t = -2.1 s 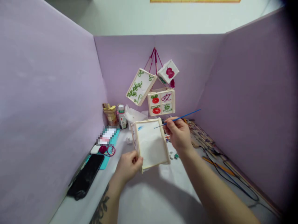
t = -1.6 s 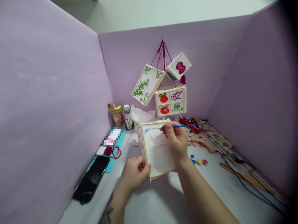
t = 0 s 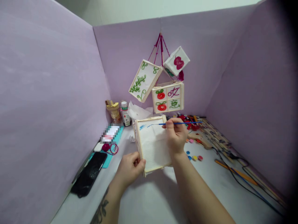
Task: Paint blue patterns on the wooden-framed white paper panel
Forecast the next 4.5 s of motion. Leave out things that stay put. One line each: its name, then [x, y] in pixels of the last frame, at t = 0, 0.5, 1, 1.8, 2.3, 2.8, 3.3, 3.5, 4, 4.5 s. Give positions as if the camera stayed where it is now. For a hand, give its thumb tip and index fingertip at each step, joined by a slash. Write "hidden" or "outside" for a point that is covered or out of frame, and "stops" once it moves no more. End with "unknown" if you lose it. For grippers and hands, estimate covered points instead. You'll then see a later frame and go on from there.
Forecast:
thin blue paintbrush: [175, 123] [172, 124] [174, 125] [175, 126] [240, 135] [248, 161] [238, 167] [239, 168] [210, 141] [170, 136]
blue paintbrush with dark tip: [244, 180] [244, 180] [244, 180] [244, 180] [244, 180] [244, 180] [227, 161] [228, 161] [201, 139] [159, 132]
right hand: [168, 121]/[167, 124] [164, 122]/[163, 125] [163, 123]/[162, 124] [164, 124]/[162, 127] [228, 124]/[212, 122] [233, 160]/[236, 164] [234, 169]/[231, 167] [236, 169]/[232, 168] [194, 138]/[207, 146] [162, 134]/[164, 138]

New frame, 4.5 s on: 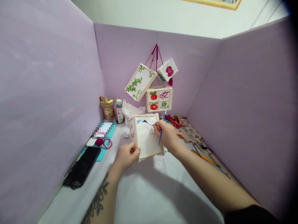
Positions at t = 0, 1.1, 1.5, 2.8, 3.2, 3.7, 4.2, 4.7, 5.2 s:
thin blue paintbrush: [162, 129] [162, 129] [159, 129] [217, 157] [215, 158] [201, 129] [168, 122] [166, 121] [165, 122]
blue paintbrush with dark tip: [154, 126] [154, 125] [152, 125] [206, 154] [204, 157] [206, 153] stops
right hand: [156, 127]/[157, 131] [156, 126]/[156, 131] [155, 126]/[155, 130] [211, 156]/[209, 158] [209, 159]/[209, 161] [213, 126]/[188, 116] [157, 119]/[154, 120] stops

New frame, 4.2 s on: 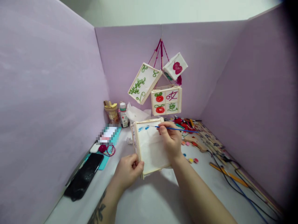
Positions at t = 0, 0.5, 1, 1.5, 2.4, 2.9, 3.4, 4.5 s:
thin blue paintbrush: [176, 129] [174, 129] [171, 130] [169, 132] [236, 132] [197, 152] [197, 150] [180, 129]
right hand: [162, 126]/[159, 127] [161, 125]/[159, 127] [160, 127]/[158, 128] [159, 130]/[157, 131] [213, 125]/[207, 121] [188, 155]/[187, 157] [190, 153]/[190, 155] [166, 126]/[163, 127]

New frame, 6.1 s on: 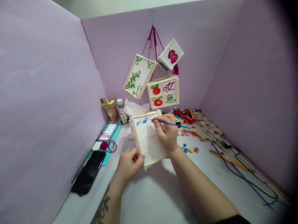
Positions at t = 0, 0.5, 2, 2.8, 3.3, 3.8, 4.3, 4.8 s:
thin blue paintbrush: [169, 123] [173, 123] [170, 125] [168, 124] [234, 118] [201, 142] [193, 144] [193, 144]
right hand: [156, 120]/[154, 119] [159, 120]/[157, 119] [157, 121]/[155, 121] [159, 121]/[157, 121] [208, 109]/[207, 106] [190, 145]/[188, 146] [185, 147]/[183, 148] [184, 147]/[182, 148]

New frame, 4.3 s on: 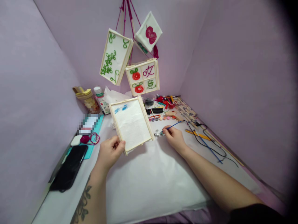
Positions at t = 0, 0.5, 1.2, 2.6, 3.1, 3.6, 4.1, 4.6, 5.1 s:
thin blue paintbrush: [171, 126] [170, 127] [171, 127] [146, 104] [149, 104] [146, 104] [143, 106] stops
right hand: [164, 130]/[163, 131] [163, 130]/[162, 131] [163, 130]/[162, 131] [133, 105]/[132, 108] [134, 105]/[132, 106] [134, 105]/[133, 108] [130, 108]/[129, 110] [131, 108]/[128, 108] [133, 107]/[131, 107]

